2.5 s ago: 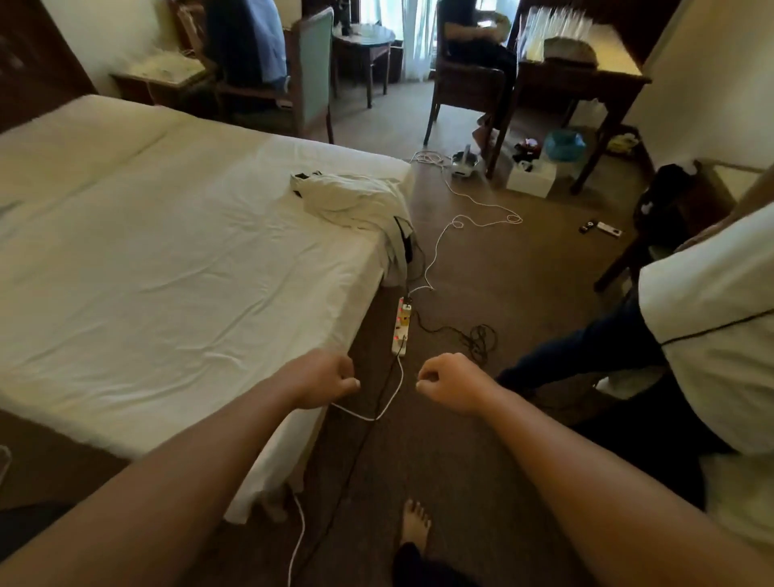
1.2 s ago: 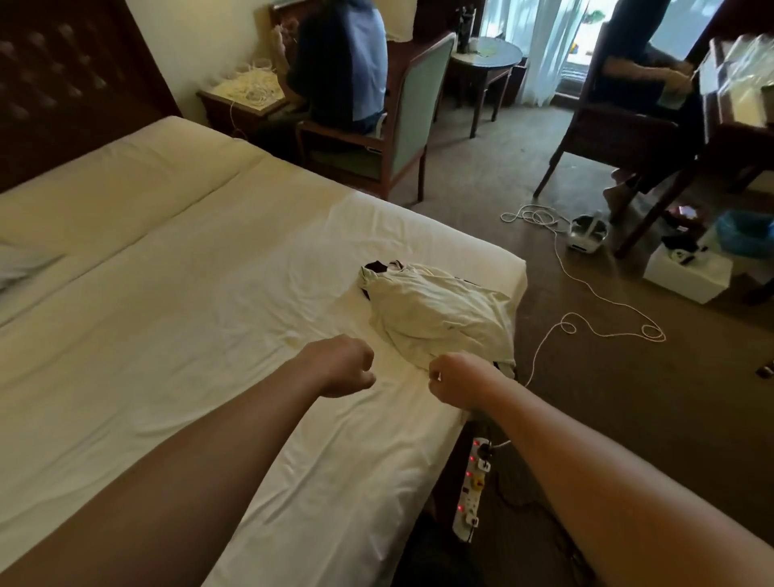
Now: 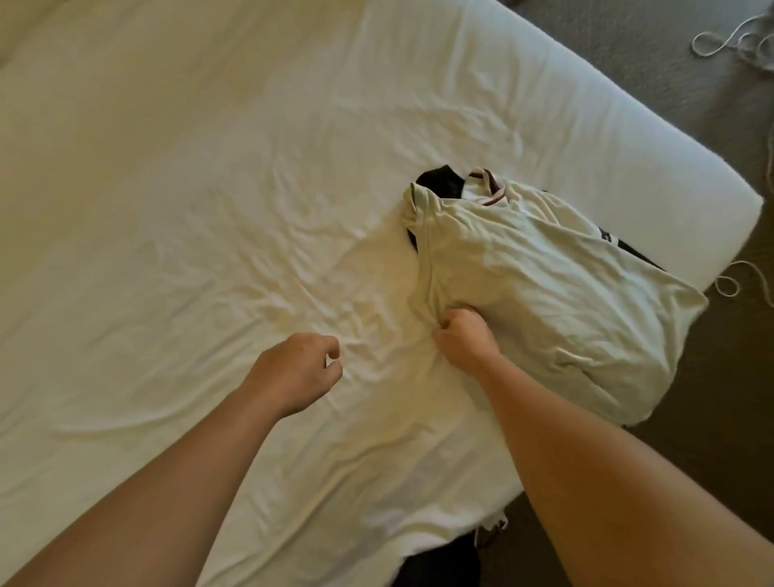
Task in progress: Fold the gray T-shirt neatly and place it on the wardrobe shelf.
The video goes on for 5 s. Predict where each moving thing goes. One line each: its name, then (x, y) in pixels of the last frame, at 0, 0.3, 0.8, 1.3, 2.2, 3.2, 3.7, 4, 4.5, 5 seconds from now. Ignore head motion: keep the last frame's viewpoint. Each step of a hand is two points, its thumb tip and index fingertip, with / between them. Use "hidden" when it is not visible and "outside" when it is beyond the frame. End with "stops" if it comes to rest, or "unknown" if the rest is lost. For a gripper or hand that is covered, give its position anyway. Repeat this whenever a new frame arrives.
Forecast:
gray long-sleeve printed T-shirt: (556, 303) (557, 342) hidden hidden hidden hidden hidden hidden hidden hidden
right hand: (439, 332)/(446, 342) (446, 295)/(452, 295) unknown

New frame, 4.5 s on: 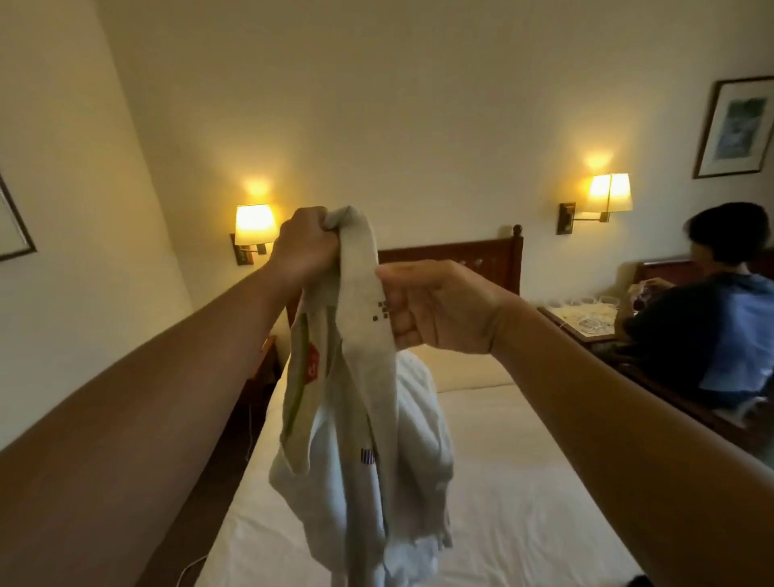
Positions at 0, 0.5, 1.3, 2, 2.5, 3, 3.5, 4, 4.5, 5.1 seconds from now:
gray long-sleeve printed T-shirt: (363, 424) (329, 382) (280, 358) (257, 364) (261, 381) (304, 406) (332, 408) (316, 397) (324, 387) (299, 392)
left hand: (334, 226)/(336, 239) (272, 186)/(299, 176) (236, 168)/(262, 157) (208, 166)/(235, 156) (212, 181)/(240, 175) (238, 265)/(247, 266) (314, 267)/(314, 278) (314, 239)/(322, 249) (289, 234)/(300, 242) (284, 237)/(297, 247)
right hand: (378, 281)/(354, 299) (363, 338)/(361, 320) (303, 292)/(290, 295) (273, 342)/(272, 331) (281, 311)/(279, 326) (298, 249)/(314, 274) (333, 229)/(334, 253) (322, 273)/(330, 277) (331, 257)/(330, 269) (305, 255)/(304, 266)

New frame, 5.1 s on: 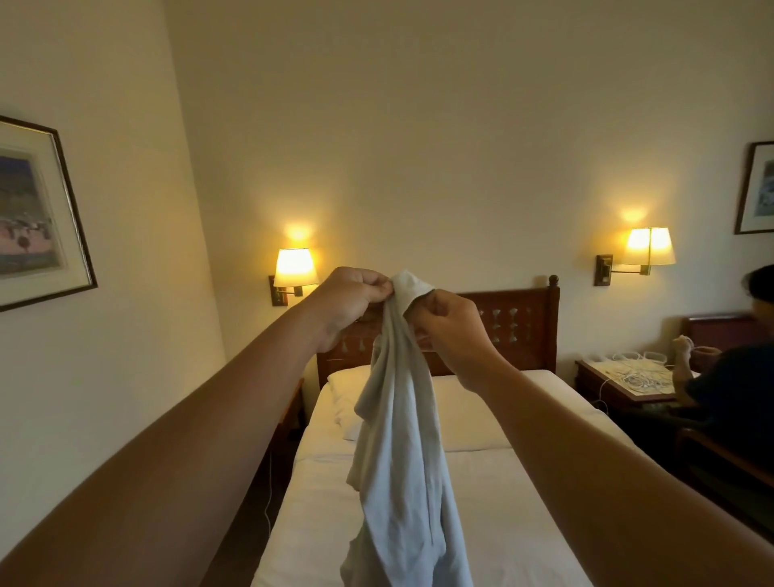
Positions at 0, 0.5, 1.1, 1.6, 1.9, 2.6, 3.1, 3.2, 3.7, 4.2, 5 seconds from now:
gray long-sleeve printed T-shirt: (403, 454) (405, 440) (444, 467) (423, 509) (433, 514) (447, 457) (428, 376) (420, 413) outside outside outside
left hand: (390, 285)/(401, 295) (353, 277)/(349, 293) (396, 290)/(399, 310) (374, 300)/(367, 316) (367, 395)/(339, 370) (351, 348)/(347, 351) (339, 325)/(346, 322) (345, 396)/(346, 391) outside outside outside
right hand: (409, 304)/(406, 315) (418, 294)/(420, 300) (452, 346)/(454, 351) (499, 461)/(503, 468) (537, 418)/(538, 431) (523, 374)/(526, 374) (505, 364)/(514, 372) (515, 422)/(527, 431) outside outside outside

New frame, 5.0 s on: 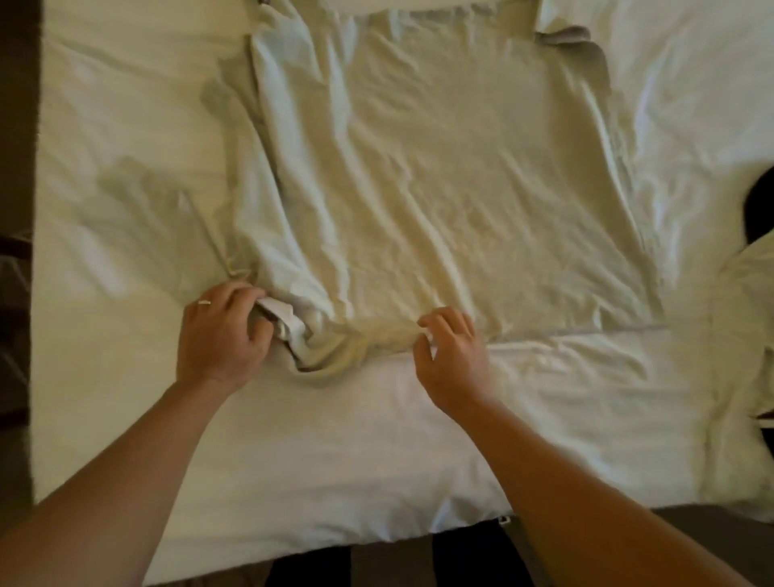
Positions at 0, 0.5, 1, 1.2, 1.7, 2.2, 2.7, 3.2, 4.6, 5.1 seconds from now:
gray long-sleeve printed T-shirt: (429, 176) (383, 193) (370, 219) (373, 248) (394, 291) (404, 320) (393, 346) (402, 355) (409, 316) (397, 250)
left hand: (261, 321)/(258, 300) (202, 322)/(197, 322) (231, 460)/(180, 488) (257, 518)/(252, 533) outside (302, 525)/(300, 534) (267, 548)/(276, 573) (291, 553)/(323, 530) (277, 467)/(283, 485) (213, 394)/(225, 412)
right hand: (425, 343)/(421, 331) (360, 343)/(362, 322) (348, 376)/(356, 382) (310, 409)/(312, 427) (352, 505)/(351, 510) (348, 502)/(343, 513) (351, 519)/(347, 525) (361, 541)/(339, 532) (380, 474)/(390, 476) (378, 412)/(383, 412)

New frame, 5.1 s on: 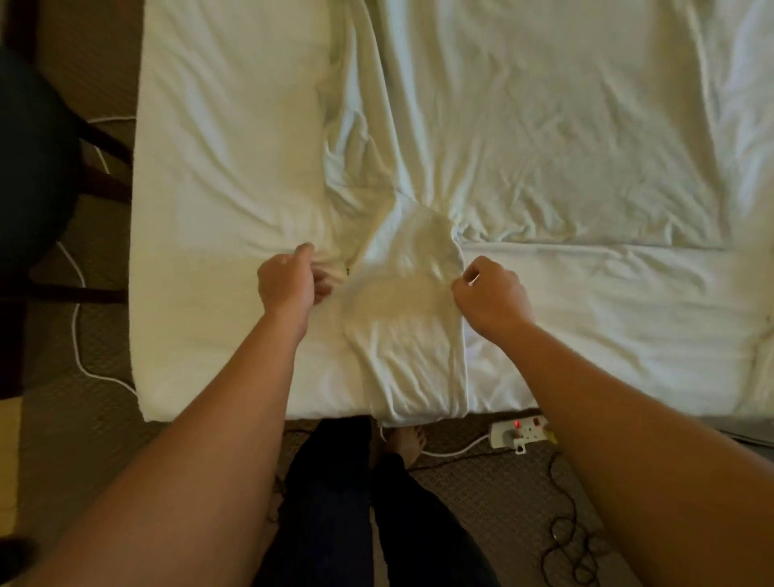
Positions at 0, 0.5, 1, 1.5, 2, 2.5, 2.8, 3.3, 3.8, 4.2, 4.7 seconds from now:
gray long-sleeve printed T-shirt: (520, 109) (481, 51) (415, 71) (360, 55) (412, 12) (453, 59) (466, 65) (474, 77) (495, 76) (493, 65) (497, 32)
left hand: (310, 246)/(319, 264) (297, 104)/(295, 103) (318, 85)/(306, 103) (268, 121)/(264, 128) (254, 151)/(254, 150) (346, 254)/(333, 265) (356, 302)/(343, 322) (429, 245)/(419, 217) (401, 241)/(422, 230) (401, 227)/(412, 224) (410, 131)/(418, 148)
right hand: (463, 280)/(465, 284) (393, 68)/(387, 78) outside outside (300, 19)/(301, 9) (432, 275)/(446, 278) (435, 302)/(444, 307) (597, 250)/(592, 235) (690, 265)/(683, 244) (647, 232)/(635, 221) (661, 144)/(655, 152)

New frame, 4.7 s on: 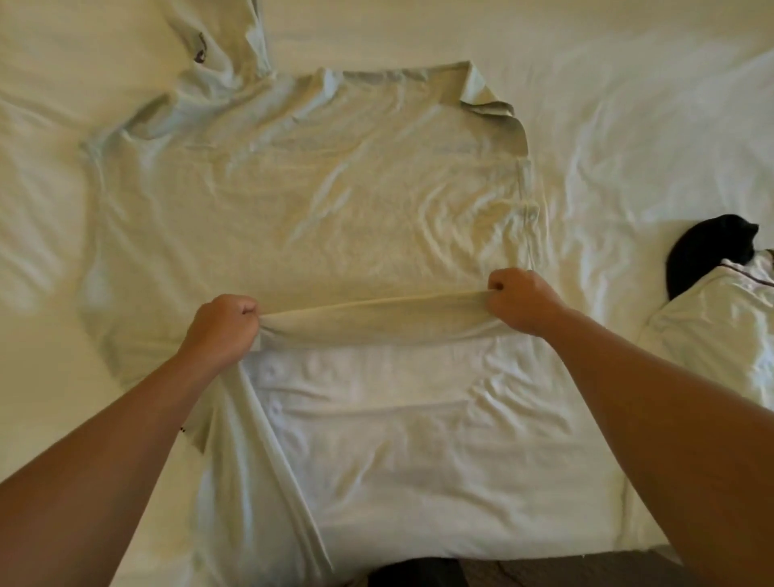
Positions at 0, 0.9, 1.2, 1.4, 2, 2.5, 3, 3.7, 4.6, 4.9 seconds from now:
gray long-sleeve printed T-shirt: (314, 218) (331, 191) (332, 191) (335, 186) (329, 191) (305, 205) (252, 207) (254, 206) (236, 203) (228, 197)
left hand: (244, 317)/(255, 332) (262, 210)/(259, 226) (266, 207)/(259, 210) (326, 249)/(315, 214) (351, 260)/(333, 222) (215, 369)/(190, 375) (132, 212)/(128, 213) (136, 278)/(132, 244) (138, 282)/(136, 252) (130, 273)/(135, 249)
right hand: (499, 296)/(494, 306) (495, 207)/(489, 215) (496, 208)/(491, 199) (439, 229)/(442, 207) (455, 240)/(470, 201) (312, 305)/(312, 276) (235, 297)/(246, 319) (202, 304)/(224, 312) (133, 115)/(140, 126) outside

